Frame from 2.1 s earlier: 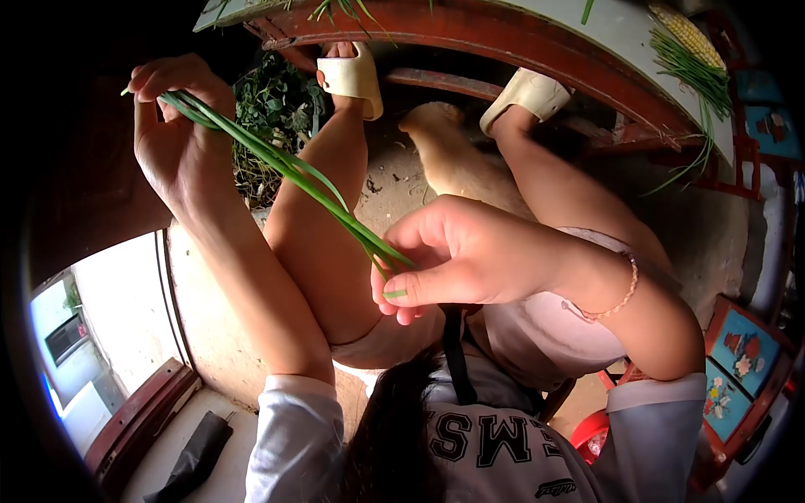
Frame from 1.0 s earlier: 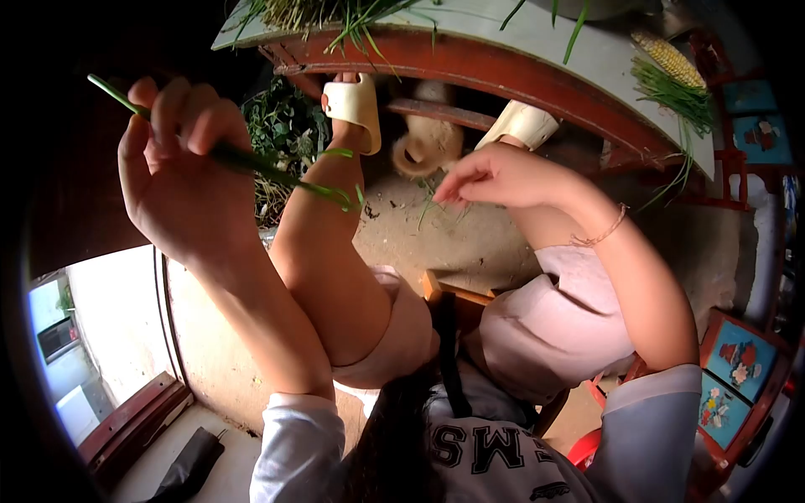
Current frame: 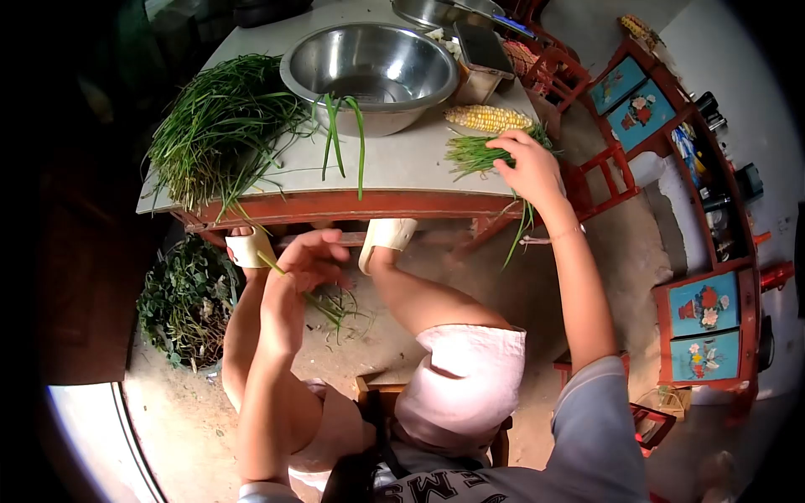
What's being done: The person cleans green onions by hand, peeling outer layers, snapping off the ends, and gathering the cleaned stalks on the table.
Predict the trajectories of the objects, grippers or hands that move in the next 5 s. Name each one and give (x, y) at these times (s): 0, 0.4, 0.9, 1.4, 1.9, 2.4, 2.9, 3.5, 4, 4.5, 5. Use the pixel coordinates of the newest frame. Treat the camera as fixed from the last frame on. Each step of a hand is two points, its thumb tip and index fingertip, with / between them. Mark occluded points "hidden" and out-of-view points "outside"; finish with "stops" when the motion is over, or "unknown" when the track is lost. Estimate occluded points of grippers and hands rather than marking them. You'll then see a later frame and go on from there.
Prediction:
green onion stalks: (312, 302) (329, 310) (320, 313) (308, 315) (238, 280) (206, 330) (193, 298) (197, 273) (227, 284) (242, 294) (247, 295)
green onion stalk: hidden hidden (497, 142) (506, 118) (415, 192) (296, 279) (273, 311) (281, 300) (304, 298) (301, 277) (294, 276)
thin green onion stalk: hidden hidden hidden (510, 104) (438, 187) hidden hidden hidden hidden (319, 263) (325, 263)
left hand: (303, 271)/(336, 238) (328, 271)/(357, 258) (321, 267)/(349, 260) (306, 258)/(333, 257) (268, 260)/(292, 263) (270, 306)/(247, 259) (261, 289)/(257, 275) (262, 266)/(266, 262) (291, 279)/(293, 260) (293, 273)/(287, 276) (252, 260)/(247, 263)
right hand: (504, 157)/(500, 146) (508, 135)/(510, 131) (501, 116)/(502, 107) (518, 90)/(521, 88) (455, 130)/(420, 146) (294, 278)/(294, 275) (295, 295)/(296, 285) (315, 266)/(305, 255) (295, 285)/(297, 287) (302, 285)/(305, 283) (308, 283)/(306, 286)

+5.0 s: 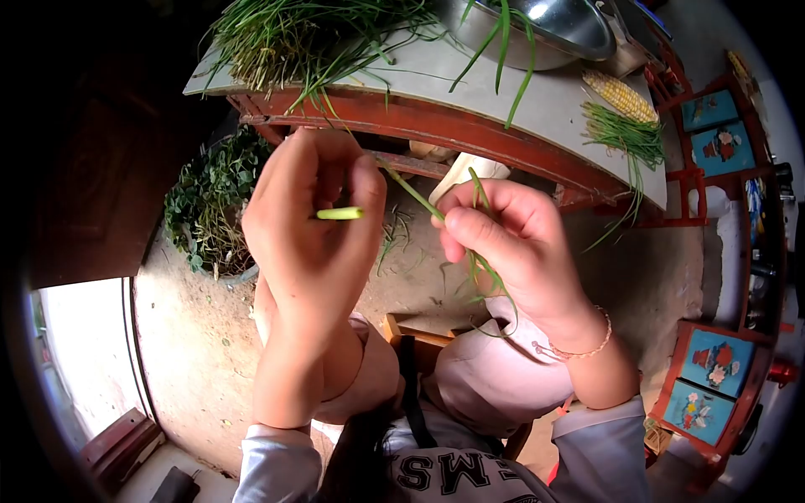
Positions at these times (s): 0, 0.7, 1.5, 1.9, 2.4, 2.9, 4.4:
green onion stalks: (337, 214) (311, 216) (329, 224) (336, 227) (333, 253) (326, 224) (262, 182)
green onion stalk: (425, 204) (410, 188) (433, 202) (427, 195) (428, 195) (426, 190) (437, 201)
thin green onion stalk: (482, 199) (484, 205) (496, 204) (506, 214) stops
left hand: (358, 163)/(351, 165) (426, 210)/(418, 202) (437, 223)/(433, 217) (432, 217)/(426, 218) (422, 211)/(411, 209) (430, 215)/(419, 219) (334, 170)/(345, 176)
right hand: (451, 221)/(438, 221) (446, 225)/(439, 221) (454, 228)/(459, 230) (452, 222)/(463, 228) (452, 220)/(459, 219) (446, 230)/(455, 220) (463, 216)/(472, 218)

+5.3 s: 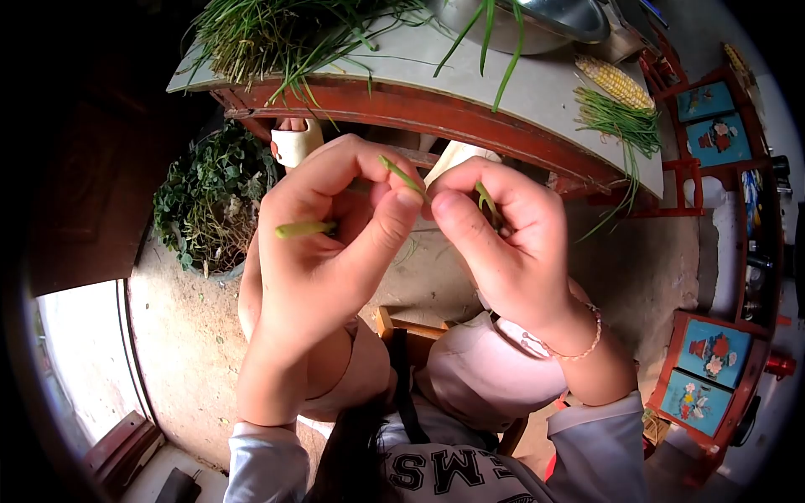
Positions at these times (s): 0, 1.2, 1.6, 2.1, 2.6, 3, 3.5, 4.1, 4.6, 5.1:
green onion stalks: (306, 229) (239, 185) (248, 204) (285, 203) (272, 185) (279, 200) (373, 147) (386, 152) (333, 189) (300, 228)
green onion stalk: (407, 180) (428, 187) (425, 184) (429, 186) (441, 181) (442, 181) (408, 168) (400, 164) (357, 177) (305, 226)
thin green onion stalk: (488, 205) (513, 206) (514, 205) (515, 210) (527, 210) (525, 212) (505, 207) (483, 193) (464, 221) (498, 189)
left hand: (410, 194)/(400, 192) (325, 136)/(328, 117) (365, 149)/(364, 147) (393, 160)/(390, 156) (379, 153)/(375, 144) (395, 163)/(394, 159) (419, 166)/(456, 148) (400, 154)/(465, 125) (246, 132)/(314, 114) (188, 125)/(183, 138)
right hand: (437, 200)/(437, 206) (456, 201)/(457, 215) (454, 202)/(465, 213) (459, 199)/(465, 211) (462, 202)/(477, 202) (458, 200)/(479, 200) (444, 202)/(448, 202) (425, 187)/(423, 177) (423, 225)/(424, 245) (471, 210)/(469, 208)

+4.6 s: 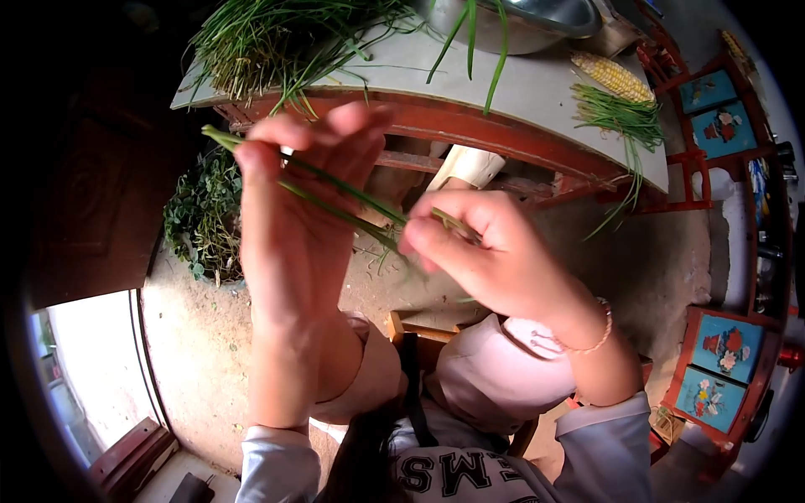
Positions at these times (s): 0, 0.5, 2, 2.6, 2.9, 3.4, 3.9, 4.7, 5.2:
green onion stalks: (321, 201) (297, 238) (288, 204) (330, 218) (324, 218) (303, 225) (305, 224) (313, 235) (296, 193)
green onion stalk: (346, 189) (302, 236) hidden hidden hidden hidden hidden hidden hidden
thin green onion stalk: (455, 225) (492, 192) (437, 198) (436, 188) (422, 193) (426, 207) (432, 223) (431, 249) (481, 253)
left hand: (240, 152)/(298, 133) (188, 146)/(185, 160) (335, 152)/(342, 145) (436, 217)/(431, 203) (430, 212)/(417, 208) (416, 209)/(410, 201) (417, 223)/(416, 219) (412, 245)/(409, 237) (368, 190)/(345, 212)
right hand: (414, 231)/(418, 250) (466, 214)/(465, 212) (460, 221)/(464, 220) (465, 213)/(450, 218) (458, 221)/(447, 225) (455, 222)/(463, 228) (453, 240)/(459, 255) (450, 255)/(455, 278) (471, 219)/(461, 258)

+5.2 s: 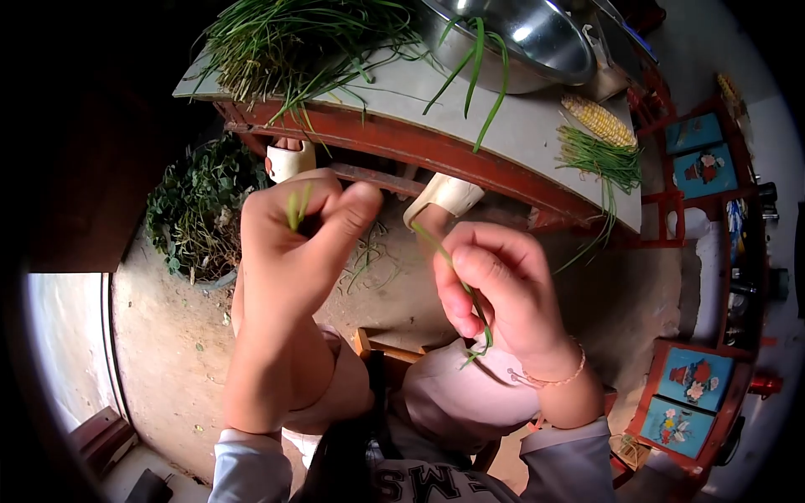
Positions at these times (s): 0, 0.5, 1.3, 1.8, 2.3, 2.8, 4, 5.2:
green onion stalks: (297, 209) (334, 212) (337, 228) (284, 228) (298, 258) (330, 270) (282, 275) (407, 224)
thin green onion stalk: (463, 283) (426, 252) (364, 231) (324, 195) hidden hidden hidden hidden
left hand: (364, 214)/(341, 232) (419, 221)/(435, 219) (317, 157)/(391, 183) (201, 147)/(203, 133) (208, 149)/(197, 143) (227, 135)/(233, 146) (191, 145)/(178, 148) (392, 172)/(416, 160)
right hand: (457, 252)/(444, 285) (443, 232)/(412, 251) (398, 254)/(389, 256) (440, 254)/(419, 283) (424, 235)/(420, 221) (363, 255)/(358, 250) (421, 210)/(411, 205) (613, 164)/(616, 150)

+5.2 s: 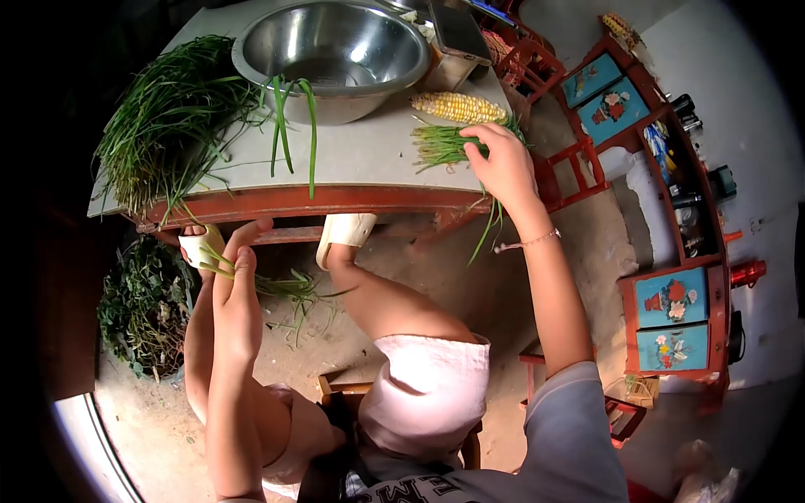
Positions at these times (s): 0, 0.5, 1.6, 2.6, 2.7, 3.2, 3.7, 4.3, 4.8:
green onion stalks: (270, 284) (244, 258) (179, 279) (200, 318) (204, 313) (200, 318) (175, 291) (195, 321) (209, 320)
slender green onion stalk: hidden (450, 137) (424, 244) (260, 304) (261, 299) (270, 305) (280, 300) (254, 301) (264, 307)
left hand: (241, 247)/(262, 227) (260, 240)/(288, 237) (198, 254)/(233, 258) (260, 316)/(253, 316) (264, 316)/(257, 316) (242, 294)/(236, 301) (229, 276)/(212, 266) (263, 311)/(251, 312) (265, 302)/(258, 298)
right hand: (470, 147)/(469, 133) (448, 137)/(448, 129) (437, 199)/(417, 176) (269, 335)/(278, 326) (271, 334)/(281, 328) (291, 329)/(302, 330) (295, 322)/(309, 326) (275, 327)/(284, 318) (282, 322)/(293, 320)

